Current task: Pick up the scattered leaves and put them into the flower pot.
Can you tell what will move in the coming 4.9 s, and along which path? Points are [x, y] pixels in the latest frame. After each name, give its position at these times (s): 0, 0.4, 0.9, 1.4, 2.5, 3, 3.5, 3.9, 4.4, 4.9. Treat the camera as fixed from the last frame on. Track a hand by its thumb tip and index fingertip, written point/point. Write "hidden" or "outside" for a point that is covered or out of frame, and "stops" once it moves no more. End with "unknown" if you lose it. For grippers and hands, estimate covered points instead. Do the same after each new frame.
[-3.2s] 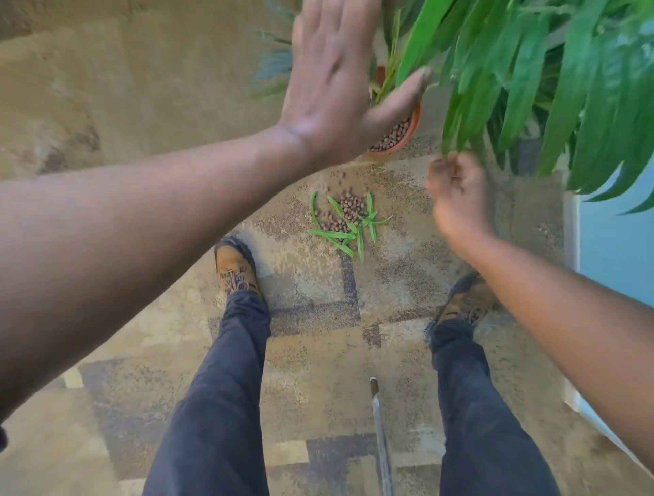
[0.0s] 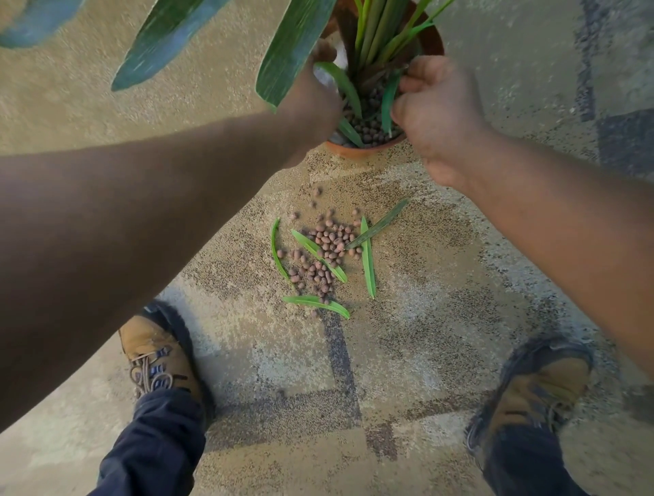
curved narrow green leaf: [276, 250] [276, 250] [276, 246] [276, 242] [341, 135] [323, 40] [334, 74] [340, 64] [338, 54] [342, 69]
dark green leaf: [380, 224] [380, 224] [380, 224] [373, 236] [382, 136] [393, 110] [400, 94] [380, 92] [388, 82] [383, 100]
bent light green leaf: [343, 84] [341, 94] [341, 94] [341, 94] [341, 94] [341, 94] [341, 94] [355, 94] stops
broad green leaf: [348, 131] [323, 99] [336, 128] stops
thin green leaf: [388, 100] [380, 99] [378, 114] stops
left hand: [331, 91]/[333, 34] [353, 132]/[334, 92] [307, 235]/[311, 222] [289, 267]/[284, 246] [343, 131]/[331, 106] [336, 96]/[325, 52] [346, 112]/[328, 101] [361, 125]/[336, 95] [356, 124]/[331, 76] [368, 128]/[335, 60]
right hand: [399, 115]/[385, 78] [386, 152]/[376, 134] [391, 266]/[384, 253] [397, 277]/[379, 252] [413, 150]/[415, 135] [428, 70]/[419, 62] [410, 95]/[408, 76] [377, 103]/[379, 94] [395, 106]/[386, 106] [394, 122]/[394, 81]

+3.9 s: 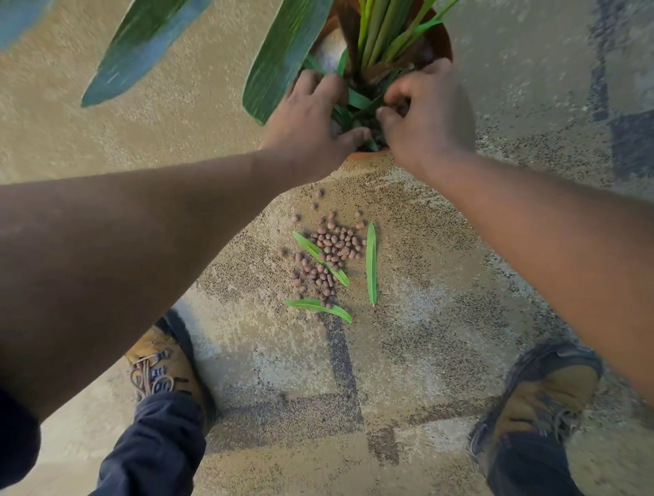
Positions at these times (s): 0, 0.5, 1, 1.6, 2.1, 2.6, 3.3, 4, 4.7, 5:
curved narrow green leaf: [342, 63] [340, 53] [345, 69] [339, 84] stops
dark green leaf: [383, 94] [393, 84] [389, 102] [376, 119] stops
twisted light green leaf: [321, 258] [321, 258] [321, 258] [321, 258] [323, 260] [326, 262] [341, 261] [341, 111] [322, 97] [322, 97]
straight green leaf: [371, 264] [371, 264] [371, 264] [371, 264] [371, 264] [374, 262] [389, 252] [422, 75] [392, 101] [389, 115]
left hand: [364, 127]/[338, 95] [359, 126]/[332, 76] [370, 130]/[337, 58] [357, 136]/[328, 71] [302, 259]/[307, 230] [300, 248]/[308, 244] [320, 255]/[317, 240] [311, 75]/[292, 61] [348, 124]/[329, 97] [332, 171]/[323, 138]
right hand: [381, 105]/[382, 95] [399, 107]/[390, 107] [398, 123]/[399, 81] [408, 139]/[407, 113] [372, 288]/[367, 260] [375, 284]/[370, 270] [391, 280]/[400, 261] [420, 115]/[430, 94] [400, 107]/[395, 97] [386, 167]/[378, 153]

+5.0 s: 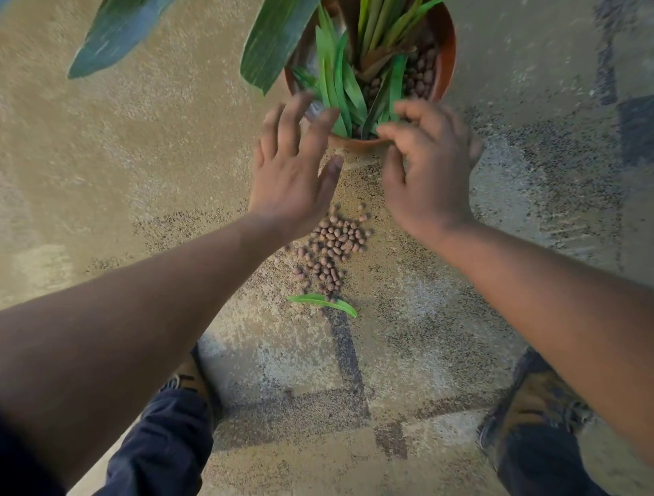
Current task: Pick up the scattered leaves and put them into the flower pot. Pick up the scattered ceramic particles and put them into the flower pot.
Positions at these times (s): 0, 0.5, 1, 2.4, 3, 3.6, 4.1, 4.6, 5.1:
arched green leaf: [324, 302] [324, 303] [328, 304] [372, 76] [384, 94] stops
handful of brown ceramic pebbles: hidden hidden hidden hidden hidden hidden [296, 255] [304, 261] [300, 276]
handful of brown ceramic pebbles: hidden hidden hidden hidden hidden [357, 243] [358, 245] [358, 252] [371, 263]
left hand: [334, 162]/[324, 129] [293, 288]/[301, 291] [300, 299]/[300, 297] [323, 98]/[329, 86] [339, 103]/[339, 103] [302, 211]/[302, 165] [286, 258]/[293, 252] [292, 275]/[302, 268] [294, 281]/[300, 275]
right hand: [390, 156]/[382, 142] [351, 328]/[349, 323] [355, 306]/[368, 325] [434, 68]/[422, 59] [422, 78]/[422, 58] [363, 253]/[358, 237] [358, 255]/[357, 237] [361, 264]/[360, 250] [372, 268]/[371, 272]

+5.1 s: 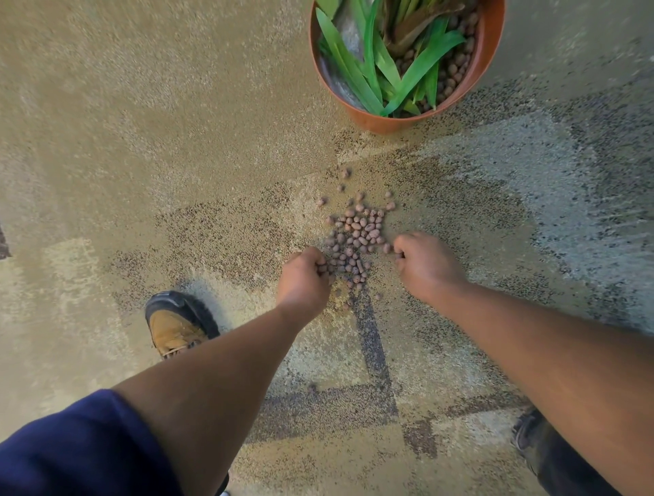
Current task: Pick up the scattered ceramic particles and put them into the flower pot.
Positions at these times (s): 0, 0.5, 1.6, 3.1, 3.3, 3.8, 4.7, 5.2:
handful of brown ceramic pebbles: [323, 268] [328, 268] [341, 77] [350, 95] [350, 95] [350, 95] hidden hidden
handful of brown ceramic pebbles: [401, 253] [411, 255] [442, 83] hidden hidden hidden hidden hidden
handful of brown ceramic pebbles: hidden hidden hidden [337, 235] [336, 236] [328, 232] [335, 94] [356, 90]
handful of brown ceramic pebbles: hidden hidden hidden [387, 238] [391, 239] [399, 242] [415, 106] hidden
left hand: [318, 272]/[325, 266] [321, 272]/[327, 268] [361, 77]/[352, 57] [330, 240]/[340, 227] [329, 244]/[339, 233] [330, 241]/[339, 232] [336, 109]/[342, 88] [323, 221]/[346, 164]
right hand: [401, 258]/[401, 262] [407, 259]/[404, 259] [425, 89]/[431, 61] [394, 244]/[387, 234] [395, 248]/[389, 239] [401, 249]/[396, 247] [419, 121]/[423, 100] [387, 216]/[382, 178]

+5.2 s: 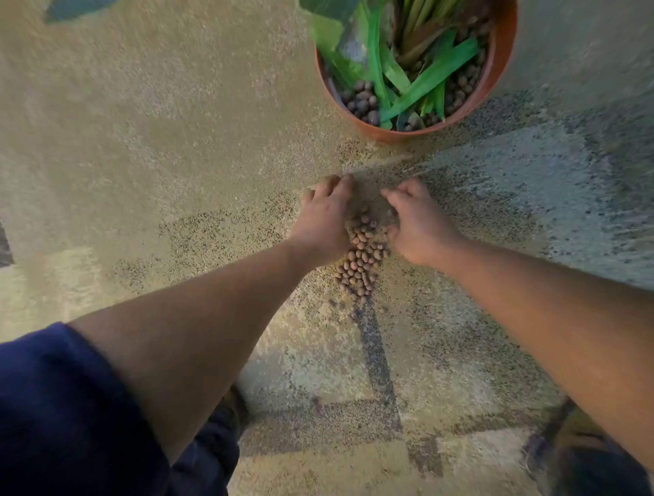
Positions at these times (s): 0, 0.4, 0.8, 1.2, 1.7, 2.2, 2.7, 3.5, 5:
handful of brown ceramic pebbles: hidden hidden [349, 214] [348, 216] [347, 217] [336, 212] [351, 81] hidden hidden
handful of brown ceramic pebbles: hidden [387, 224] [397, 216] [382, 231] [383, 235] [401, 224] [434, 87] hidden hidden
handful of brown ceramic pebbles: hidden hidden hidden hidden hidden hidden hidden [370, 245] [344, 222]
handful of brown ceramic pebbles: hidden hidden hidden hidden hidden hidden hidden [381, 249] [406, 253]
left hand: [327, 233]/[351, 175] [335, 223]/[359, 200] [334, 213]/[352, 211] [336, 214]/[350, 215] [328, 217]/[348, 214] [338, 221]/[350, 211] [368, 81]/[364, 61] [358, 236]/[390, 208] [352, 225]/[362, 222]
right hand: [392, 228]/[388, 189] [397, 231]/[389, 219] [396, 224]/[386, 209] [384, 236]/[380, 223] [386, 237]/[384, 226] [393, 230]/[386, 229] [410, 91]/[413, 71] [379, 251]/[375, 228] [405, 257]/[403, 262]

